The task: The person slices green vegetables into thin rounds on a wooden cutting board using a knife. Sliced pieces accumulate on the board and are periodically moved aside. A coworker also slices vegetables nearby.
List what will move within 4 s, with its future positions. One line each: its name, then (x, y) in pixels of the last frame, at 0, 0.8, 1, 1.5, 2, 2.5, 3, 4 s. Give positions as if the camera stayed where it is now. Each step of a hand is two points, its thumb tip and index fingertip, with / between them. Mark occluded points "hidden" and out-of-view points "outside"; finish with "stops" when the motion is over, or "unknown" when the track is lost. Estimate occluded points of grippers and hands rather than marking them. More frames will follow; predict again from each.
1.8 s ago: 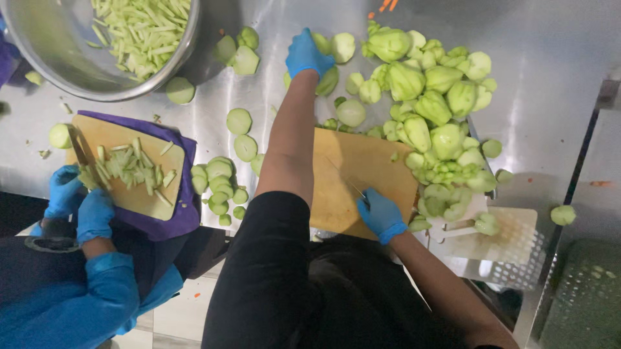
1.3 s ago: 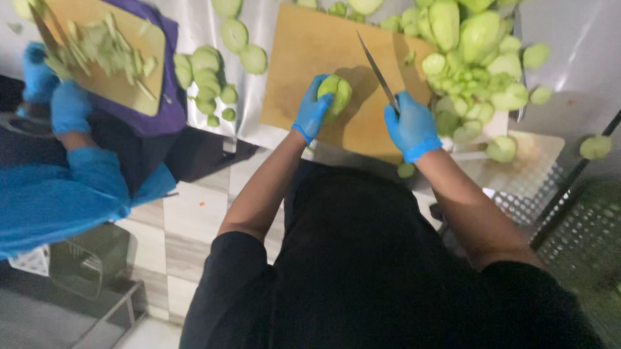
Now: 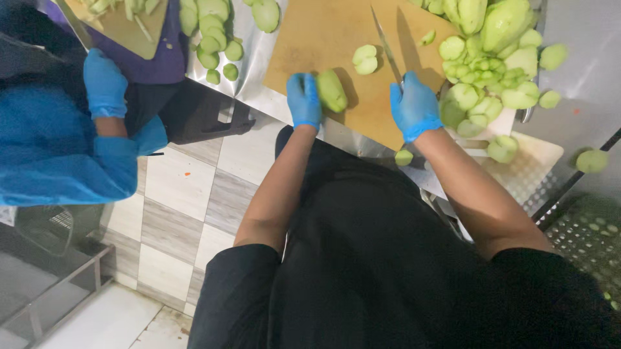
kitchen knife: (389, 52) (356, 92) (353, 76) (404, 44) (373, 72) (378, 44) (334, 75) (348, 65)
peeled green chayote: (331, 90) (331, 88) (332, 86) (333, 87) (339, 85) (330, 75) (331, 71) (347, 75)
left hand: (317, 76)/(310, 75) (332, 90)/(318, 99) (332, 86)/(318, 99) (326, 82)/(311, 84) (332, 76)/(317, 88) (333, 74)/(313, 56) (330, 68)/(314, 59) (338, 73)/(328, 62)
right hand: (391, 89)/(401, 88) (365, 116)/(376, 114) (366, 106)/(377, 105) (395, 81)/(406, 80) (372, 98)/(382, 102) (380, 79)/(392, 78) (354, 100)/(366, 91) (365, 91)/(379, 86)

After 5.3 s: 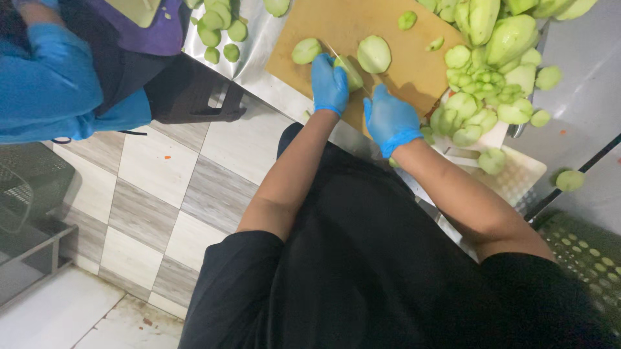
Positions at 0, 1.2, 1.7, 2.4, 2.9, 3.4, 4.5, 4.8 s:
kitchen knife: (349, 69) (347, 79) (362, 73) (343, 88) (339, 86) (353, 80) (344, 88) (340, 101)
peeled green chayote: (346, 74) (346, 78) (349, 76) (344, 84) (344, 85) (343, 87) (338, 90) (337, 91)
left hand: (338, 64)/(333, 54) (336, 67)/(334, 62) (340, 59)/(332, 53) (339, 92)/(331, 84) (340, 95)/(334, 80) (345, 102)/(331, 87) (340, 101)/(330, 91) (338, 101)/(330, 90)
right hand: (368, 101)/(382, 98) (361, 105)/(375, 101) (371, 95)/(383, 98) (360, 115)/(372, 109) (361, 116)/(372, 112) (367, 104)/(378, 103) (364, 119)/(377, 116) (360, 125)/(371, 122)

